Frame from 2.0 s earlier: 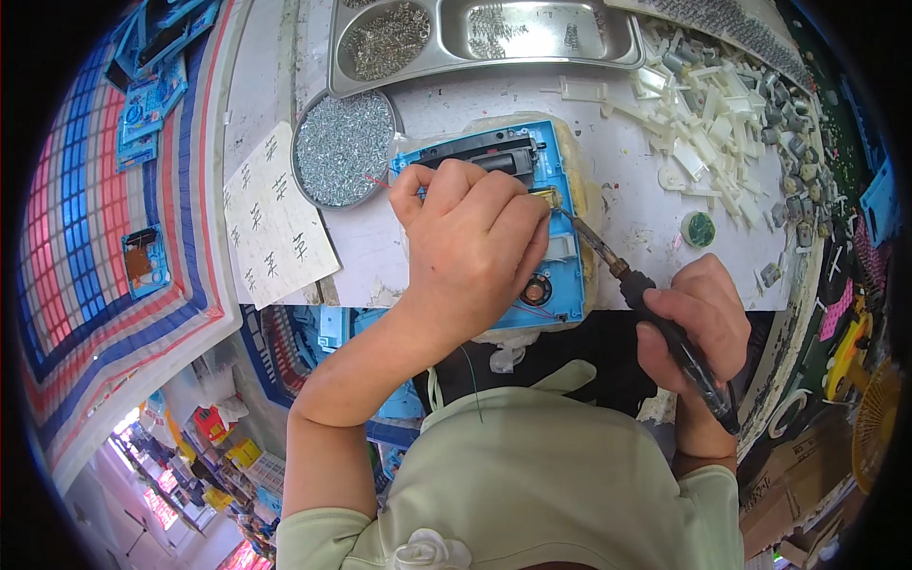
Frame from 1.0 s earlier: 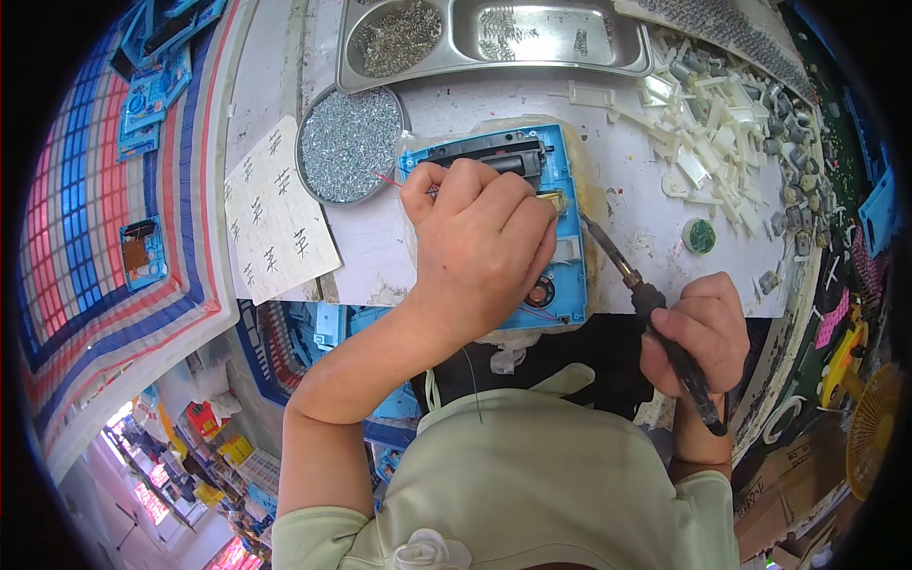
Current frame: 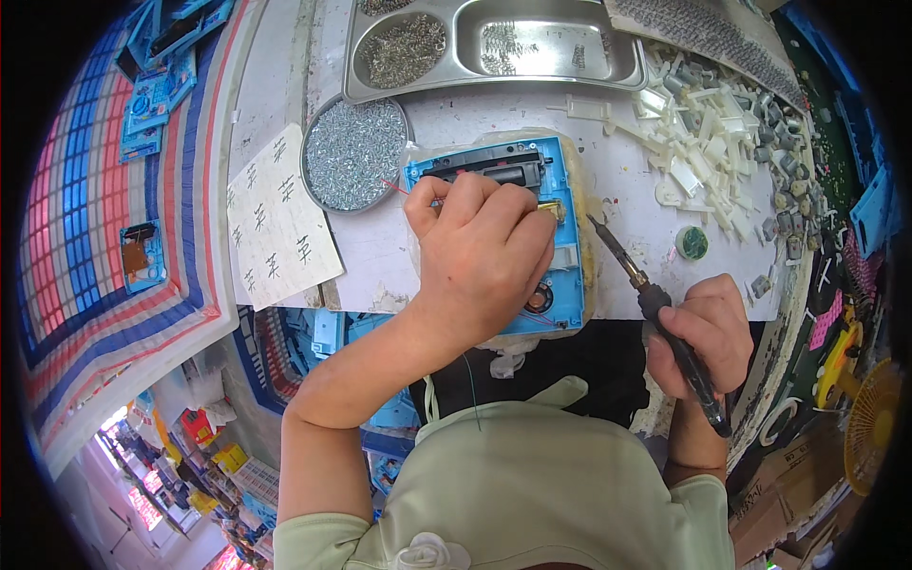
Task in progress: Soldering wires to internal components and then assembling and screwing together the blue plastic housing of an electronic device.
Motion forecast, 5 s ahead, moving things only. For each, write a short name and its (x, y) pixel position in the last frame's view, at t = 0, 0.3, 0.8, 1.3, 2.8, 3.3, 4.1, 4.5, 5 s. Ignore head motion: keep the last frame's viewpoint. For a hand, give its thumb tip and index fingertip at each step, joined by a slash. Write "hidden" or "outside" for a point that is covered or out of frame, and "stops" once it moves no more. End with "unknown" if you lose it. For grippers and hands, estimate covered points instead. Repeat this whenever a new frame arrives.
black soldering iron: (657, 309) (658, 310) (655, 284) (534, 142) (653, 215) (592, 277) (592, 279) (608, 279) (593, 262)
thin red wire: (393, 185) (393, 185) (444, 196) (490, 191) stops
left hand: (536, 230)/(547, 225) (541, 236)/(545, 222) (438, 227)/(437, 212) (488, 207)/(481, 195) (496, 217)/(485, 211) (487, 214)/(479, 209) unknown
right hand: (648, 328)/(664, 308) (649, 326)/(665, 306) (646, 304)/(669, 273) (516, 202)/(506, 123) (631, 248)/(660, 208) (584, 297)/(592, 265) (584, 294)/(570, 283) (602, 295)/(598, 276) (592, 279)/(583, 260)

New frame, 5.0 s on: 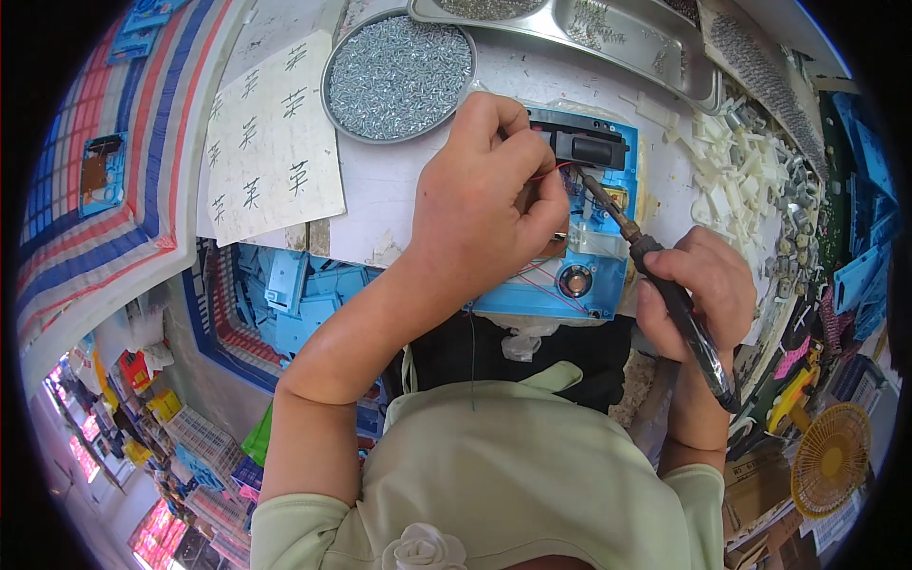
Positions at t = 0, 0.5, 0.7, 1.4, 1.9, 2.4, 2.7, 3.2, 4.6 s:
black soldering iron: (653, 261) (651, 257) (654, 258) (664, 281) (706, 306) (661, 185) (655, 202) (681, 335) (682, 333)
thin red wire: (564, 164) (563, 165) (564, 164) (562, 163) (550, 165) (539, 166) stops
thin blue wire: hidden hidden hidden hidden hidden (603, 220) (604, 228) (581, 264) (582, 265)
left hand: (546, 178)/(540, 171) (547, 176)/(543, 168) (549, 178)/(540, 172) (547, 178)/(539, 168) (572, 229)/(575, 205) (581, 227)/(579, 216) (578, 229)/(580, 222) (555, 262)/(573, 252) (552, 261)/(572, 250)
right hand: (642, 276)/(652, 257) (637, 269)/(653, 247) (638, 269)/(654, 246) (647, 297)/(670, 275) (689, 314)/(717, 294) (621, 233)/(655, 168) (620, 259)/(656, 212) (676, 344)/(688, 325) (677, 341)/(689, 324)

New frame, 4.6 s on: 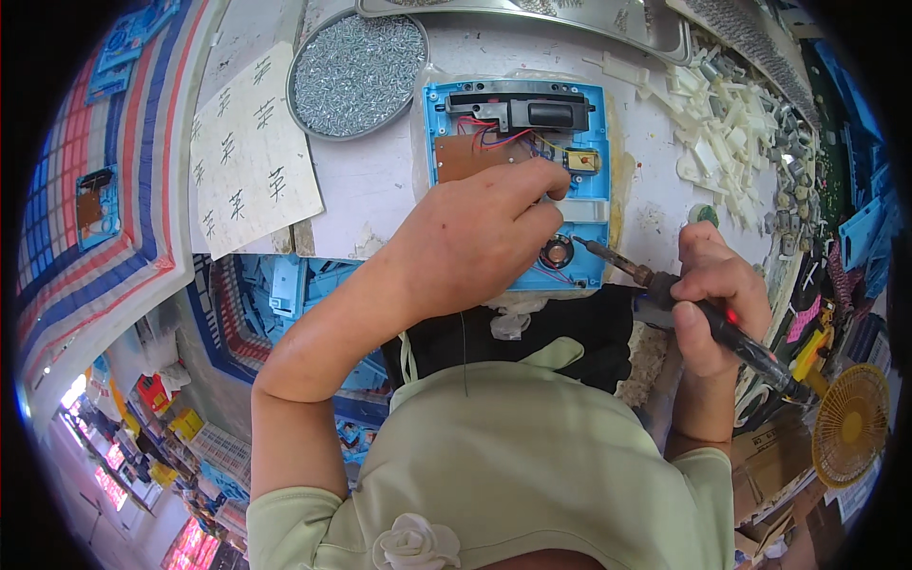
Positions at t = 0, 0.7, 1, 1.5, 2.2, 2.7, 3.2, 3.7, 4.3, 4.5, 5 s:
black soldering iron: (675, 296) (683, 304) (685, 302) (678, 304) (667, 296) (666, 299) (714, 319) (808, 345) (844, 317) (842, 291) (842, 291)
left hand: (532, 235)/(549, 221) (534, 241)/(549, 230) (528, 242)/(545, 227) (529, 248)/(553, 234) (528, 253)/(547, 235) (532, 254)/(545, 235) (528, 250)/(545, 235) (521, 262)/(551, 250) (534, 261)/(552, 238) (497, 238)/(483, 170) (520, 206)/(541, 178)
right hand: (670, 306)/(682, 287) (676, 319)/(691, 297) (678, 318)/(693, 296) (667, 315)/(679, 295) (649, 301)/(661, 286) (648, 306)/(661, 290) (707, 332)/(720, 313) (798, 340)/(801, 330) (846, 316)/(846, 309) (824, 346)/(821, 325) (592, 165)/(618, 166)

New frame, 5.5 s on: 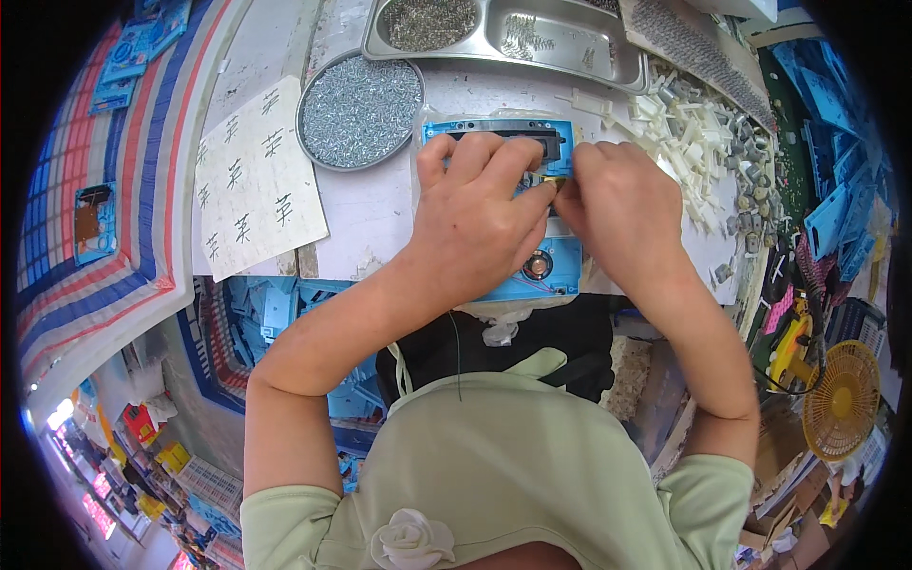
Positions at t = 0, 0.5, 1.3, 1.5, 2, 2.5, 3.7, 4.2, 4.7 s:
left hand: (534, 215)/(547, 191) (533, 186)/(542, 164) (476, 188)/(463, 153) (490, 191)/(487, 131) (512, 180)/(507, 127) (552, 191)/(565, 127) (451, 231)/(423, 172) (455, 261)/(427, 202) (365, 131)/(358, 125)
right hand: (573, 182)/(587, 180) (568, 189)/(586, 198) (567, 175)/(580, 177) (808, 91)/(816, 94) (844, 164)/(857, 160) unknown

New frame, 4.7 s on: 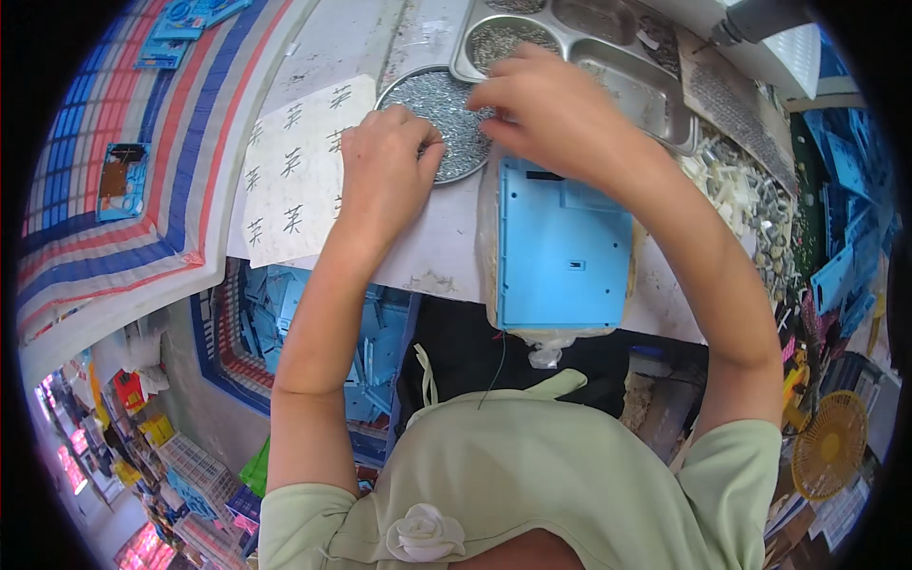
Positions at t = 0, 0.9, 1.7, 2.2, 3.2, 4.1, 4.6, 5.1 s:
gray electric screwdriver: (770, 17) (770, 17) (770, 17) (770, 17) hidden (807, 245) (794, 317) (805, 316)
left hand: (433, 146)/(427, 139) (476, 198)/(477, 191) (491, 205)/(492, 195) (500, 206)/(507, 193) (422, 136)/(413, 127) (577, 270)/(578, 256) (591, 292)/(593, 278) (572, 292)/(585, 269)
right hand: (493, 123)/(492, 110) (630, 178)/(631, 172) (638, 200)/(637, 176) (621, 172)/(617, 162) (608, 175)/(602, 164) (830, 244)/(805, 172) (819, 375)/(824, 297) (833, 377)/(844, 298)

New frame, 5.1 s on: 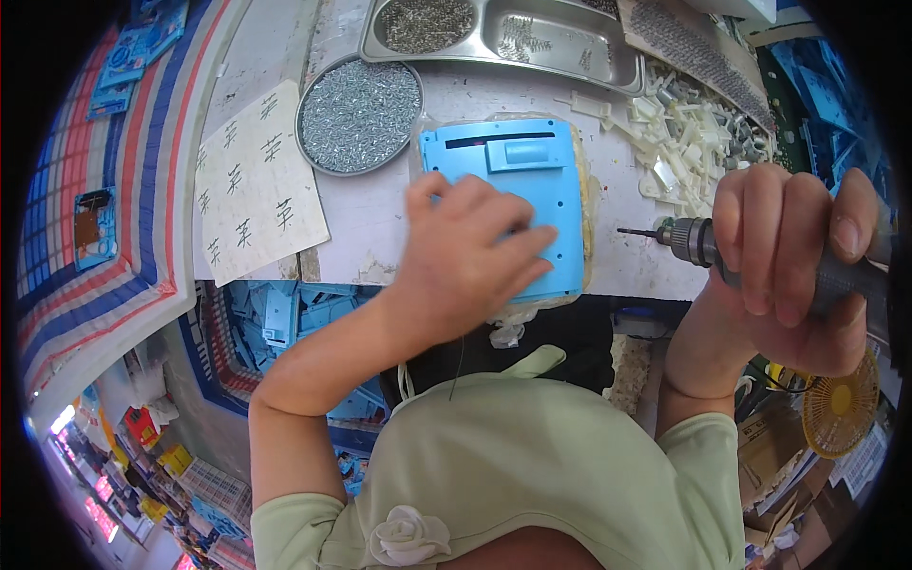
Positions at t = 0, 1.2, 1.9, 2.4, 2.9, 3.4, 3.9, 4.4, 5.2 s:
gray electric screwdriver: (798, 268) (786, 342) (733, 369) (695, 398) (727, 306) (744, 117) (725, 72) (600, 220) (499, 32)
left hand: (528, 262)/(537, 236) (556, 296)/(564, 281) (506, 244)/(489, 243) (521, 258)/(501, 257) (527, 261)/(505, 258) (525, 270)/(512, 263) (527, 261)/(530, 244) (486, 251)/(486, 231) (369, 117)/(358, 117)
right hand: (842, 349)/(850, 240) (747, 460)/(772, 359) (682, 414)/(694, 345) (612, 395)/(642, 366) (626, 333)/(650, 298) (696, 112)/(696, 115) (692, 95)/(663, 32) (619, 378)/(582, 238) (394, 77)/(428, 84)

